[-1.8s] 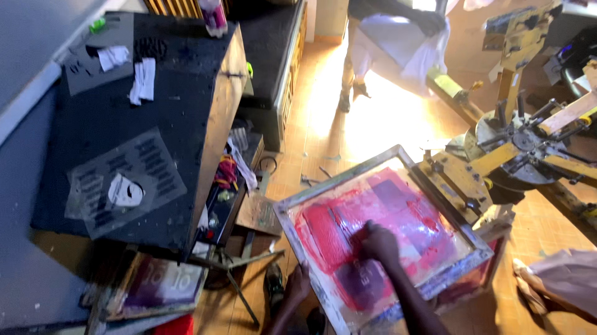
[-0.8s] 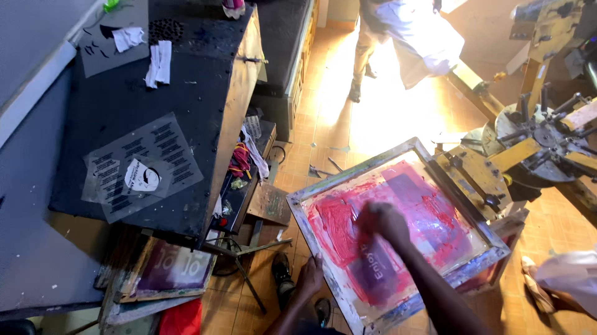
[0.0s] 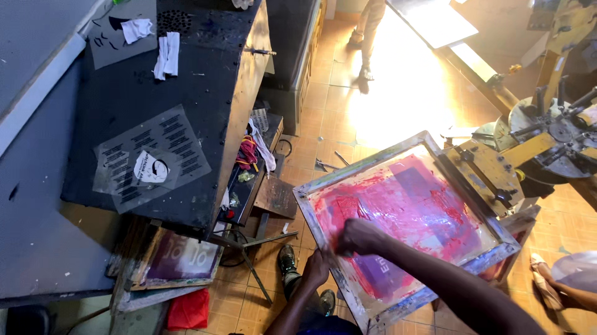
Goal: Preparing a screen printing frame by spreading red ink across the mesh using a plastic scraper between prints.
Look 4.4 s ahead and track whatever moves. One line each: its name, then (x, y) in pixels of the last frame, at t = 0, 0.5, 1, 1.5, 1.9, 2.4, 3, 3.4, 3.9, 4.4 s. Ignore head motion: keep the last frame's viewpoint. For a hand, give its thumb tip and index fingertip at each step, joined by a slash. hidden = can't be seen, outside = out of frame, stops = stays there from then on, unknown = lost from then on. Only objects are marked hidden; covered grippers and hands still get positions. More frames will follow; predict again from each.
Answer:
plastic ink scraper: (341, 246) (342, 223) (347, 206) (353, 252) (340, 211) (339, 214) (353, 244) (344, 232) (346, 221) (351, 226)
left hand: (327, 248)/(326, 255) (325, 246)/(326, 253) (325, 247)/(325, 250) (325, 247)/(327, 254) (325, 249)/(327, 256) (326, 249)/(326, 254) (329, 259)/(329, 267) (326, 256)/(328, 264) (334, 268)/(339, 285) (346, 270)/(349, 283)
right hand: (340, 241)/(345, 252) (344, 236)/(340, 217) (349, 200)/(350, 203) (354, 247)/(349, 249) (346, 203)/(350, 206) (350, 209)/(345, 210) (369, 240)/(357, 240) (351, 232)/(347, 232) (367, 219)/(349, 216) (349, 221)/(340, 214)

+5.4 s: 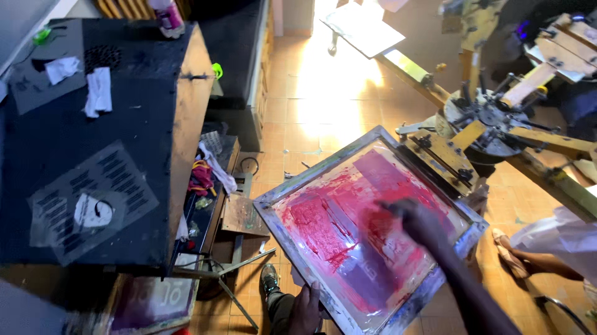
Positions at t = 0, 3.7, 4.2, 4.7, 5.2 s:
plastic ink scraper: (387, 214) (466, 161) (466, 161) (466, 161) (380, 206)
screen printing frame with red ink: (369, 233) (419, 208) (388, 203) (358, 226) (357, 225)
right hand: (397, 209)/(378, 204) (512, 316)/(515, 302) (398, 316)/(403, 298) (324, 307)/(319, 300) (384, 188)/(387, 195)

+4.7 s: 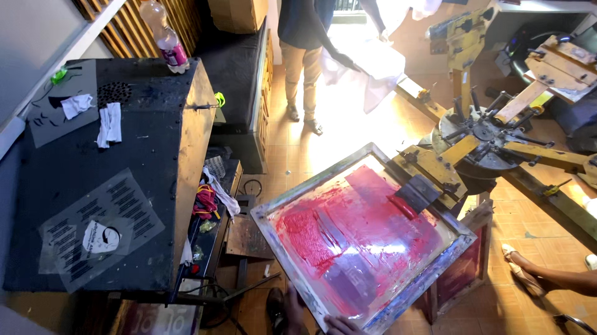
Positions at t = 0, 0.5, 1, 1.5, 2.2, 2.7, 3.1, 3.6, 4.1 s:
plastic ink scraper: (414, 196) (379, 218) (376, 227) (295, 226) (314, 251) (325, 271) (312, 256) (346, 284) (323, 285)
screen printing frame with red ink: (360, 242) (359, 240) (367, 239) (372, 239) (369, 241) (375, 246) (378, 250) (380, 252) (385, 260)
left hand: (283, 279)/(300, 272) (298, 278)/(305, 288) (304, 283)/(310, 294) (309, 289)/(312, 298) (311, 292)/(313, 300) (320, 302)/(320, 312) (326, 312)/(327, 321) (336, 318)/(338, 326) (335, 325)/outside
right hand: (330, 327)/(324, 320) (383, 202)/(387, 209) (377, 221)/(380, 217) (294, 219)/(298, 219) (333, 244)/(324, 252) (337, 270)/(326, 273) (326, 259)/(313, 254) (362, 286)/(341, 284) (331, 290)/(323, 288)

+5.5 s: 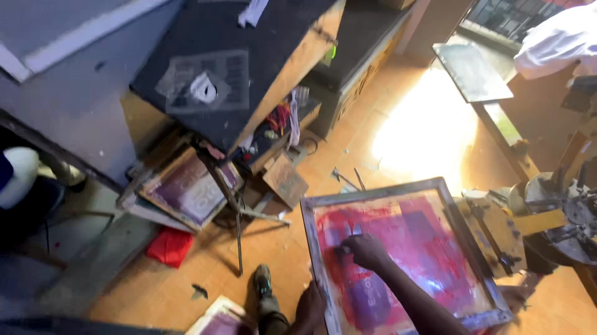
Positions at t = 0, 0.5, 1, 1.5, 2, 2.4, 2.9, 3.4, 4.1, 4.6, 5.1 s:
plastic ink scraper: (340, 253) (347, 283) (355, 213) (405, 284) (485, 257) (578, 253) stops
screen printing frame with red ink: (399, 261) (397, 264) (411, 258) (412, 262) (408, 270) (437, 261) (481, 261) (475, 258) (474, 267) (470, 254) (475, 255)
platen with white T-shirt: hidden hidden hidden hidden hidden (340, 264) (357, 276) (354, 277) (338, 210) (492, 87) (492, 87)
left hand: (322, 282)/(319, 285) (320, 282)/(319, 284) (333, 291)/(333, 296) (338, 295)/(337, 303) (337, 297)/(336, 310) (346, 291)/(354, 319) (342, 315)/(340, 334) (336, 315)/outside (310, 235)/(318, 249) (328, 256)/(333, 274) (327, 266)/(333, 273)
right hand: (350, 251)/(345, 252) (358, 278)/(345, 274) (369, 212)/(357, 209) (413, 282)/(403, 272) (485, 250)/(489, 245) outside outside outside outside outside outside

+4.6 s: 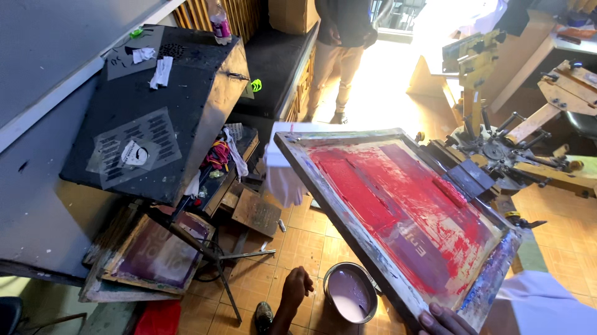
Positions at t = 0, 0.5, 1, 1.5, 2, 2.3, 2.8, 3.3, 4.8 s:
plastic ink scraper: (464, 182) (464, 182) (464, 182) (464, 182) (464, 182) (464, 182) (398, 220) (388, 199) (290, 225)
screen printing frame with red ink: (399, 216) (404, 215) (404, 218) (381, 231) (367, 243) (367, 243) (367, 252) stops
platen with white T-shirt: (541, 305) (541, 305) (367, 312) (312, 285) hidden hidden hidden hidden hidden
left hand: (300, 267)/(310, 282) (303, 276)/(311, 281) (326, 304)/(327, 295) (296, 246)/(295, 241) (294, 295)/(312, 302) (303, 293)/(309, 301) (306, 296)/(311, 308) (307, 306)/(311, 305) (307, 304)/(313, 309)
right hand: outside/(415, 327) outside/(412, 327) outside/(427, 326) outside outside (342, 309)/(336, 304) (402, 212)/(416, 218) (390, 201)/(390, 200) (316, 231)/(304, 225)

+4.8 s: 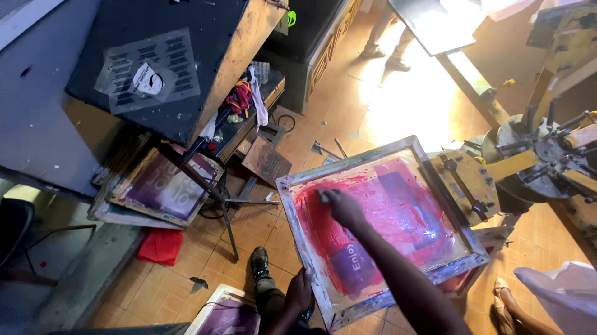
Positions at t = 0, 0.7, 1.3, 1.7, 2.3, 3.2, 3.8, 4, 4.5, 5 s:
plastic ink scraper: (319, 201) (304, 197) (288, 265) (311, 224) (333, 235) (300, 228) (297, 211) (298, 222) (272, 218) (285, 197)
right hand: (333, 200)/(321, 192) (326, 198)/(318, 189) (311, 250)/(320, 257) (329, 214)/(323, 205) (346, 219)/(359, 217) (340, 243)/(329, 243) (341, 233)/(323, 230) (349, 231)/(335, 230) (315, 241)/(316, 241) (321, 197)/(316, 197)

